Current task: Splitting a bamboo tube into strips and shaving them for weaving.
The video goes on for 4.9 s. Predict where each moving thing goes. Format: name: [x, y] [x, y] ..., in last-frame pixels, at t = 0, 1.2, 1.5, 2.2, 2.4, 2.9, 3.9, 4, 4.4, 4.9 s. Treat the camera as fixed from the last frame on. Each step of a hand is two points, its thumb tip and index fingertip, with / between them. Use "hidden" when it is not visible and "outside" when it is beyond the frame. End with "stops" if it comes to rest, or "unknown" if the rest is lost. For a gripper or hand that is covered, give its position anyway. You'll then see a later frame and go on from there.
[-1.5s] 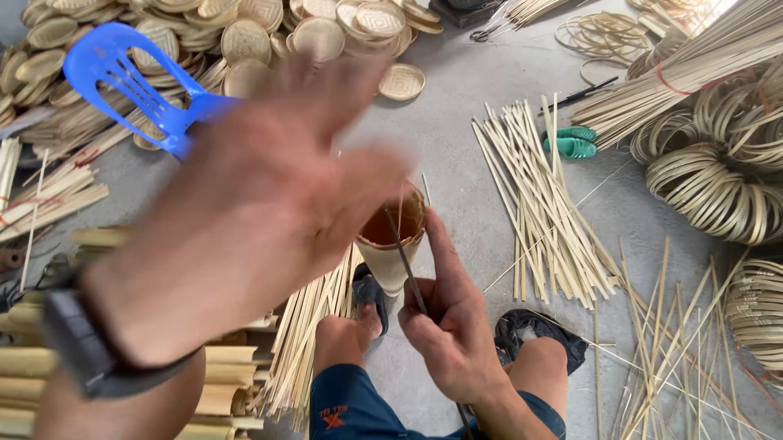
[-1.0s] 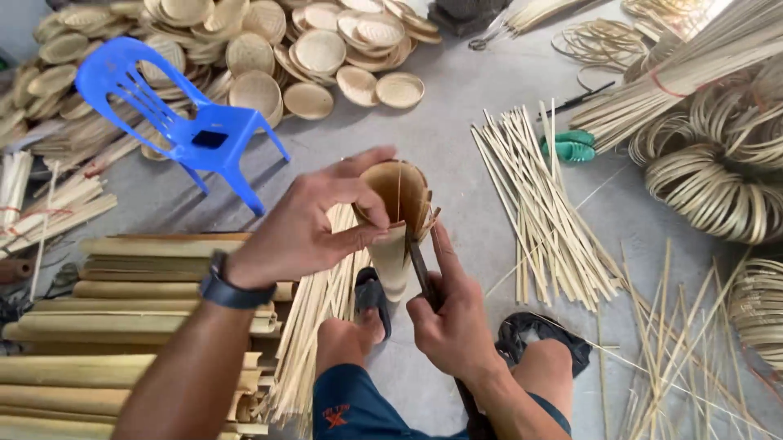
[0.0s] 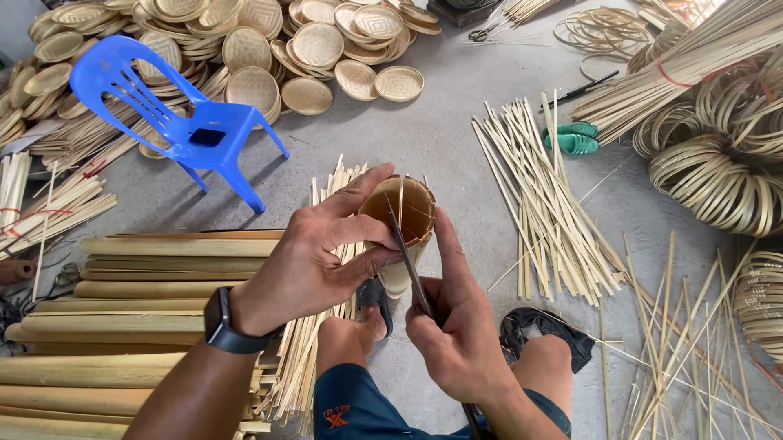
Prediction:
bamboo tube: [399, 227] [388, 228] [386, 230] [376, 193] [399, 237] [389, 223] [388, 176] [388, 279] [379, 206] [377, 220]
long knife with black handle: [428, 312] [420, 312] [419, 314] [443, 350] [435, 322] [432, 309] [452, 353] [427, 355] [433, 317] [412, 309]
left hand: [392, 263]/[394, 246] [390, 271]/[389, 247] [390, 273]/[388, 248] [533, 262]/[525, 200] [419, 228]/[412, 196] [386, 251]/[386, 233] [511, 246]/[496, 205] [475, 231]/[468, 198] [372, 225]/[365, 205] [378, 256]/[375, 236]
right hand: [428, 327]/[445, 215] [417, 324]/[437, 217] [417, 325]/[441, 217] [408, 318]/[415, 231] [416, 307]/[432, 234] [425, 314]/[440, 210] [407, 336]/[418, 262] [407, 324]/[419, 259] [410, 300]/[415, 222] [406, 312]/[428, 203]

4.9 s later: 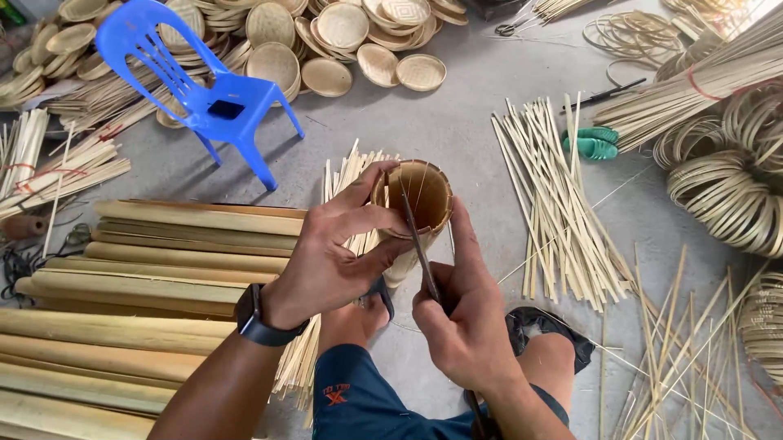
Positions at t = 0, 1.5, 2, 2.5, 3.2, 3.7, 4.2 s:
bamboo tube: [414, 214] [398, 213] [402, 222] [401, 218] [401, 214] [404, 223] [392, 186]
long knife with black handle: [439, 306] [446, 312] [428, 306] [458, 413] [441, 301] [430, 309] [449, 355]
left hand: [410, 250]/[412, 230] [395, 230]/[389, 208] [404, 259]/[406, 240] [489, 240]/[485, 193] [393, 253]/[395, 231] [400, 264]/[405, 241] [531, 257]/[525, 204]
right hand: [433, 308]/[462, 201] [431, 305]/[439, 215] [424, 314]/[455, 206] [414, 323]/[432, 219] [431, 310]/[454, 206] [427, 317]/[458, 210] [416, 302]/[414, 276]

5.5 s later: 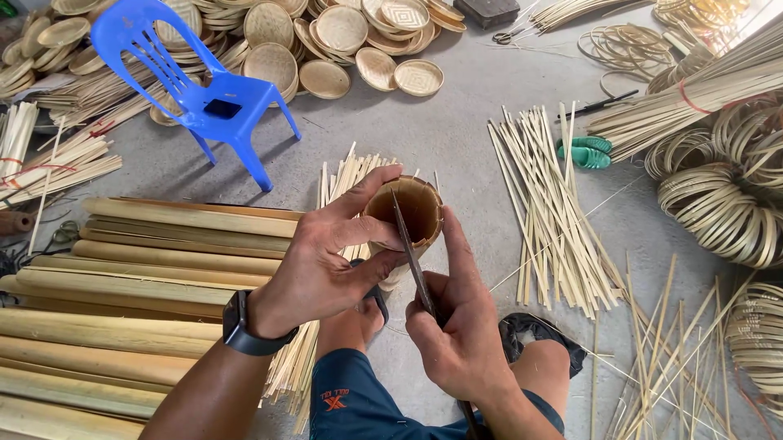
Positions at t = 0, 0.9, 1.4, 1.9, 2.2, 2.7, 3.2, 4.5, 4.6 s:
bamboo tube: [405, 224] [403, 210] [391, 228] [403, 227] [403, 228] [374, 190] [400, 212] hidden hidden
long knife with black handle: [431, 308] [427, 351] [438, 332] [430, 308] [429, 309] [459, 394] [440, 339] [459, 408] [459, 410]
left hand: [403, 264]/[407, 244] [483, 227]/[478, 186] [390, 248]/[385, 225] [410, 264]/[410, 240] [408, 264]/[409, 240] [505, 228]/[492, 198] [393, 230]/[400, 212] [465, 210]/[443, 198] [482, 213]/[460, 200]
right hand: [427, 319]/[454, 211] [405, 311]/[411, 256] [421, 316]/[429, 236] [426, 321]/[457, 215] [426, 321]/[456, 216] [419, 299]/[425, 246] [419, 303]/[432, 236] [418, 314]/[428, 219] [415, 314]/[424, 222]

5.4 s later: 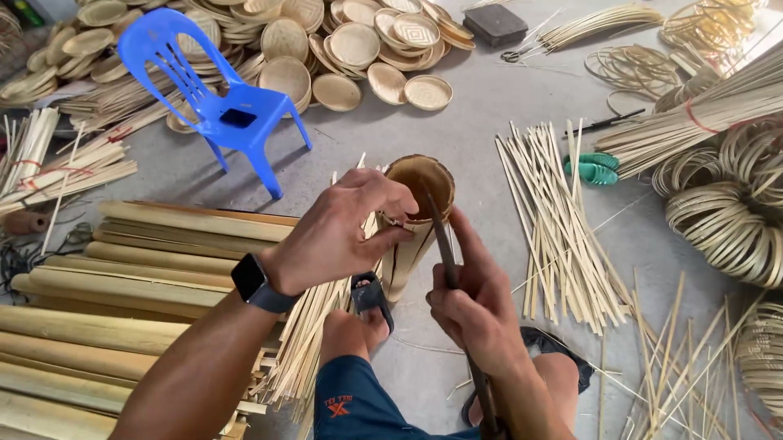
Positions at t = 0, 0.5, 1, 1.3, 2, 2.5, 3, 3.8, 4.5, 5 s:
bamboo tube: [414, 220] [409, 226] [412, 230] [414, 227] [395, 238] [396, 199] [394, 199] [401, 223] [389, 204] [396, 198]
long knife with black handle: [460, 308] [440, 306] [442, 309] [445, 304] [437, 340] [445, 361] [446, 352] [461, 347] [420, 394] hidden
left hand: [406, 237]/[409, 205] [408, 254]/[408, 239] [411, 260]/[411, 242] [413, 258]/[414, 242] [471, 201]/[451, 172] [431, 210]/[426, 187] [429, 178]/[420, 163] [393, 208]/[394, 183] [388, 188]/[393, 161] [413, 165]/[415, 147]
right hand: [444, 301]/[451, 208] [431, 309]/[457, 206] [432, 314]/[460, 212] [435, 314]/[461, 208] [415, 287]/[429, 218] [415, 287]/[426, 241] [424, 296]/[426, 236] [443, 302]/[450, 222] [416, 399]/[384, 350] [381, 404]/[386, 367]

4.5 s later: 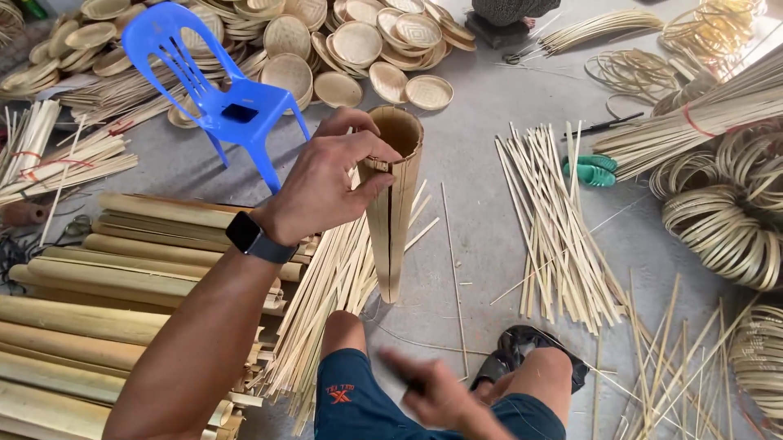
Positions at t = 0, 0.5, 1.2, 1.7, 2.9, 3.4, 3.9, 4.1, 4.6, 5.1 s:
bamboo tube: [393, 196] [399, 189] [419, 215] [430, 222] [402, 173] [380, 186] [358, 186] [410, 189] [417, 234] [349, 193]
long knife with black handle: [418, 385] hidden hidden hidden [438, 427] stops
split bamboo section: hidden hidden hidden hidden [568, 245] [564, 297] [556, 375] [499, 341] stops
left hand: [391, 180]/[397, 153] [416, 157]/[419, 140] [467, 193]/[472, 183] [471, 204]/[447, 181] [383, 172]/[397, 135] [366, 165]/[361, 143] [367, 152]/[357, 133] [416, 200]/[409, 161] [434, 245]/[410, 224] [353, 180]/[356, 168]
right hand: [414, 392]/[384, 343] [379, 398]/[385, 362] [421, 219]/[428, 205] [443, 225]/[444, 204] [584, 223]/[588, 210] [608, 301]/[623, 296] outside/[733, 438] [486, 307]/[511, 264] [426, 247]/[427, 233] [572, 237]/[573, 245]

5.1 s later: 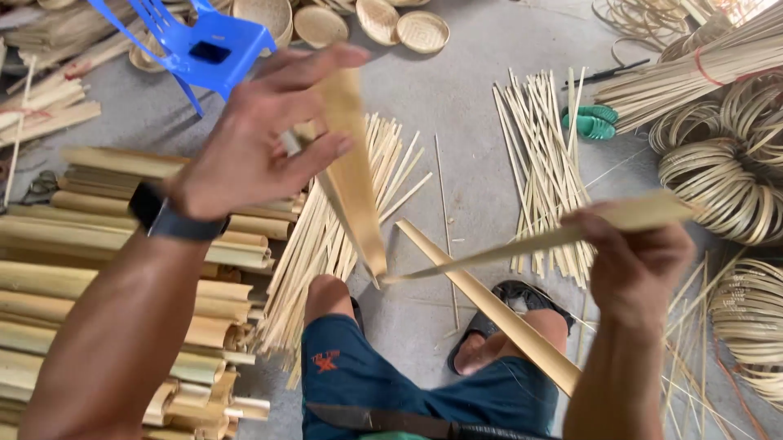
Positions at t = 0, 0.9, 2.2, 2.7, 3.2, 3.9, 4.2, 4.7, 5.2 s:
bamboo tube: [349, 171] [385, 207] [329, 178] [411, 188] [431, 156] [459, 149] [367, 151] [417, 144] [263, 155]
split bamboo section: [557, 238] [528, 340] [494, 288] stops
bunch of bamboo strips: hidden hidden hidden hidden [465, 164] [487, 172] [504, 188] [473, 163] [564, 181]
left hand: [354, 156]/[357, 141] [393, 218]/[366, 180] [338, 176]/[328, 142] [419, 180]/[417, 159] [429, 158]/[425, 166] [431, 146]/[437, 167] [351, 126]/[377, 149] [384, 127]/[405, 151] [210, 132]/[252, 140]
right hand: [595, 222]/[596, 233] [642, 383]/[656, 382] [593, 355]/[607, 356] [629, 365]/[643, 360] [446, 189]/[442, 169] [453, 165]/[459, 140] [488, 156]/[489, 157] [445, 154]/[447, 134] [550, 155]/[558, 152]

